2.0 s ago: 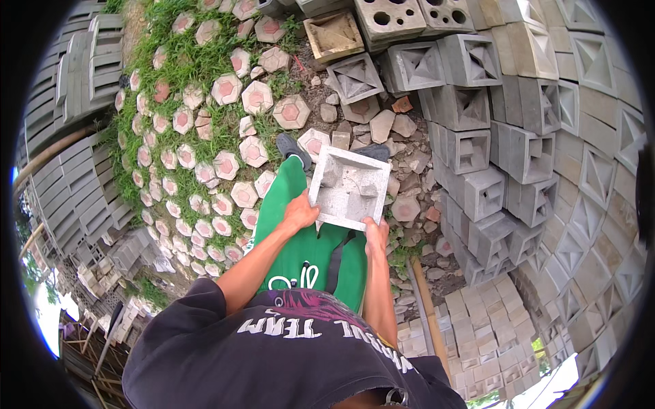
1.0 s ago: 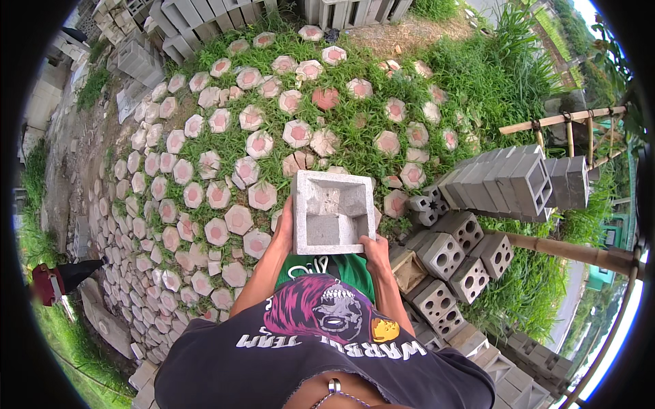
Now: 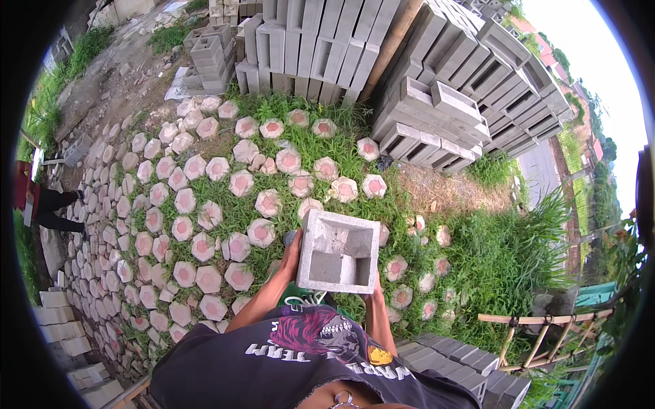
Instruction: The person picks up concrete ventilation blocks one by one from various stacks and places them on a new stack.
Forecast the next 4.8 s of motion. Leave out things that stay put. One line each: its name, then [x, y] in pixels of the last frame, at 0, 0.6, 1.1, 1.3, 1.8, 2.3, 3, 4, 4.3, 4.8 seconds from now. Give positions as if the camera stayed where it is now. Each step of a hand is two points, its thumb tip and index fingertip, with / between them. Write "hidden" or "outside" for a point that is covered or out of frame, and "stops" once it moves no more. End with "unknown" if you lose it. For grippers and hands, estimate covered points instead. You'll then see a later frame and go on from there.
square concrete ventilation block with curved inner pattern: [339, 253] [308, 164] [280, 101] [273, 95] [238, 69] [198, 68] [156, 49] [166, 44] [177, 60] [191, 69]
left hand: [296, 231]/[309, 233] [265, 161]/[279, 166] [242, 111]/[256, 112] [238, 108]/[248, 110] [207, 76]/[218, 79] [172, 80]/[182, 78] unknown
right hand: [375, 257]/[359, 250] [342, 158]/[327, 163] [307, 80]/[292, 98] [297, 77]/[284, 92] [260, 48]/[250, 63] [216, 48]/[214, 64] [168, 46]/[166, 59] [168, 59]/[174, 64] [176, 79]/[182, 82] [194, 78]/[200, 79]

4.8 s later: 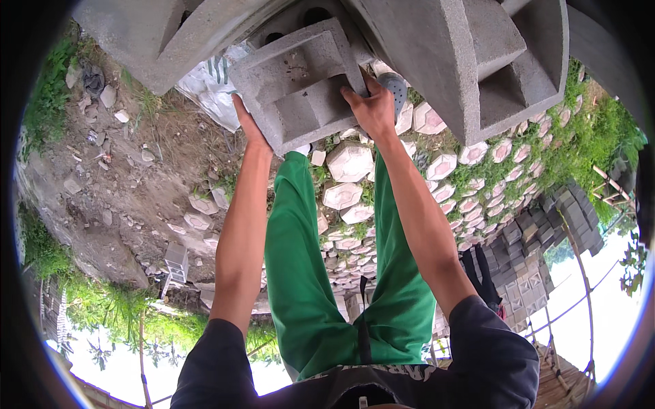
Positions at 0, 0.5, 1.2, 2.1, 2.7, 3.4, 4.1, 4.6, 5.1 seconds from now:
square concrete ventilation block with curved inner pattern: [299, 87] [303, 79] [305, 82] [315, 60] [311, 48] [373, 102] [373, 102] hidden hidden
left hand: [237, 94]/[266, 80] [251, 89]/[276, 76] [257, 93]/[277, 81] [255, 58]/[280, 47] [248, 42]/[277, 29] [328, 258]/[321, 267] [608, 291]/[576, 280] [611, 282]/[595, 258] unknown
right hand: [348, 91]/[357, 68] [347, 80]/[359, 57] [329, 119]/[339, 112] [353, 86]/[341, 80] [350, 68]/[331, 74] [442, 212]/[421, 232] [571, 290]/[551, 292] [590, 300]/[591, 276] unknown

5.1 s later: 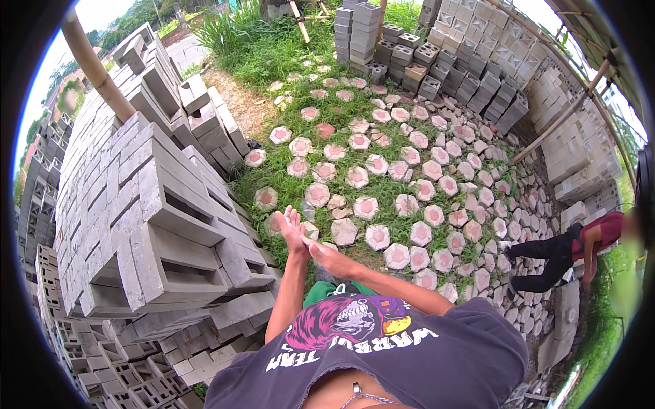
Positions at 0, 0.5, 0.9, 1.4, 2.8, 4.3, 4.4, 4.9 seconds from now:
left hand: [275, 214]/[290, 206] [291, 188]/[299, 182] [324, 127]/[326, 125] [394, 98]/[401, 103] [422, 63]/[417, 63] [427, 57]/[424, 60] [429, 71]/[424, 76] [428, 91]/[426, 95]
right hand: [313, 246]/[303, 237] [312, 209]/[309, 208] [337, 135]/[324, 147] [403, 110]/[392, 119] [445, 72]/[441, 75] [451, 79]/[451, 83] [447, 88]/[448, 92] [431, 86]/[432, 87]

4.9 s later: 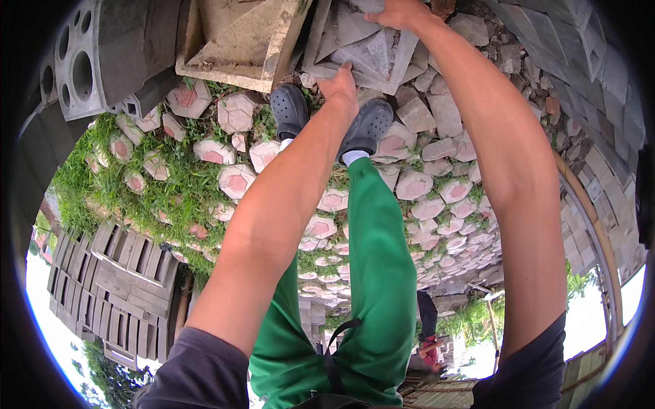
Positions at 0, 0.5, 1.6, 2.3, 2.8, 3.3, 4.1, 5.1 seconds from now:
square concrete ventilation block with triangular inner pattern: [360, 43] [341, 80] outside [210, 390] [213, 382] [230, 380] [255, 376] [287, 374]
left hand: [354, 59]/[345, 69] [326, 111]/[316, 108] [220, 406]/[213, 398] [235, 392]/[225, 376] [240, 390]/[229, 375] [256, 385]/[247, 372] [276, 380]/[270, 369] [304, 374]/[299, 364]
right hand: [374, 16]/[381, 2] [384, 61]/[392, 36] outside/[210, 408] [175, 371]/[188, 358] [186, 365]/[196, 353] [207, 368]/[214, 359] [242, 369]/[250, 361] [275, 371]/[281, 363]

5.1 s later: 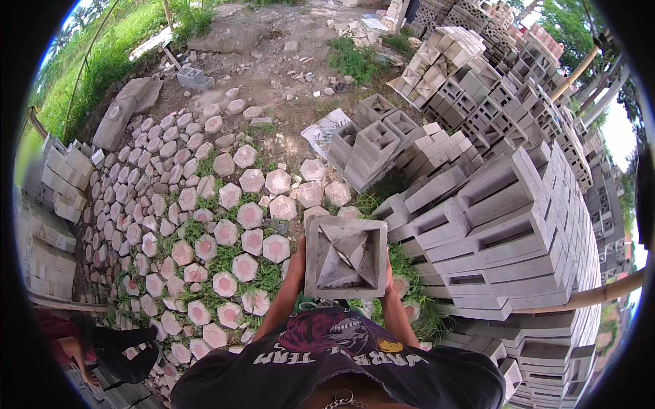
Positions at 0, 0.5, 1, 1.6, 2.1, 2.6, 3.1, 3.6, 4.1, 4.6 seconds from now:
square concrete ventilation block with triangular inner pattern: [346, 257] [318, 209] [322, 129] [342, 94] [338, 90] [328, 121] [339, 132] [342, 131] [347, 129] [353, 130]
left hand: [299, 240]/[314, 247] [275, 192]/[290, 201] [285, 118]/[295, 128] [325, 81]/[329, 94] [324, 95]/[323, 102] [313, 123]/[312, 125] [326, 130]/[325, 132] [326, 133]/[326, 134] [331, 133]/[332, 134] [339, 130]/[340, 131]
right hand: [388, 249]/[367, 246] [356, 192]/[339, 199] [355, 128]/[338, 140] [369, 110]/[355, 118] [345, 117]/[334, 124] [326, 153]/[312, 157] [338, 166]/[332, 163] [332, 163]/[335, 159] [342, 154]/[344, 152] [352, 153]/[353, 150]

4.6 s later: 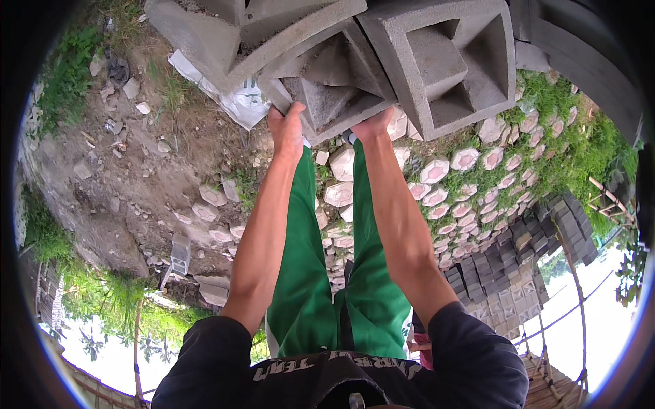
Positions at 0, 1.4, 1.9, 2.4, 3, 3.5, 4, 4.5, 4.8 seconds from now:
square concrete ventilation block with triangular inner pattern: [327, 82] [412, 185] hidden hidden hidden hidden hidden hidden hidden
left hand: [299, 105]/[290, 91] [422, 219]/[419, 210] [517, 252]/[515, 241] [568, 204]/[560, 193] [578, 234]/[573, 233] [564, 250]/[561, 248] [552, 260]/[554, 257] [557, 260]/[558, 256] [551, 260]/[548, 258]
right hand: [388, 83]/[364, 66] [460, 244]/[447, 229] [453, 269]/[442, 256] [476, 270]/[469, 258] [484, 281]/[479, 272] [518, 283]/[516, 275] [522, 279]/[521, 275] [524, 279]/[524, 276] [518, 277]/[519, 273]

